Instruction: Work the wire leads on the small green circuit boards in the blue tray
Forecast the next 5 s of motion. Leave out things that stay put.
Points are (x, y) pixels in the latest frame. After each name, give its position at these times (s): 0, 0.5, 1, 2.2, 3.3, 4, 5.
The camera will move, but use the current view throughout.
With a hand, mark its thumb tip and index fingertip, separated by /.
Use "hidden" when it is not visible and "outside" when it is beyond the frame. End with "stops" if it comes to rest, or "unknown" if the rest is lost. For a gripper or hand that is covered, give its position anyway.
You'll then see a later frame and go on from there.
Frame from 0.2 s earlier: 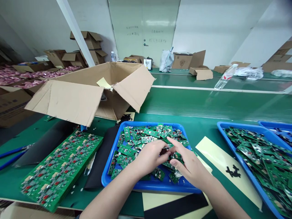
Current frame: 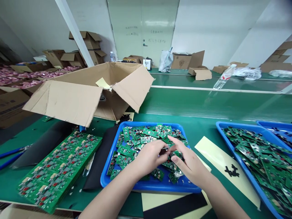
small green circuit board: (164, 150) (158, 146) (153, 141) (163, 153) (164, 153) (164, 152) (169, 151)
thin black adhesive strip: (171, 148) (177, 152) (180, 146) (175, 147) (174, 148) (175, 148) (172, 145)
left hand: (167, 154)/(168, 155) (168, 147)/(165, 152) (164, 141)/(161, 146) (168, 146)/(175, 140) (168, 144)/(174, 140) (169, 143)/(176, 141) (173, 146)/(170, 161)
right hand: (171, 156)/(167, 137) (181, 144)/(173, 136) (221, 133)/(207, 129) (175, 147)/(172, 152) (173, 147)/(171, 151) (173, 146)/(171, 152) (177, 143)/(172, 145)

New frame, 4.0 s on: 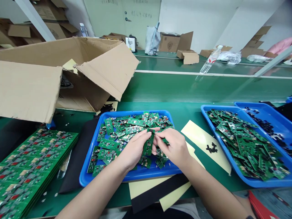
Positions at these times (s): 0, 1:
left hand: (153, 133)/(161, 130) (158, 136)/(155, 151)
right hand: (158, 136)/(156, 142) (162, 132)/(157, 135)

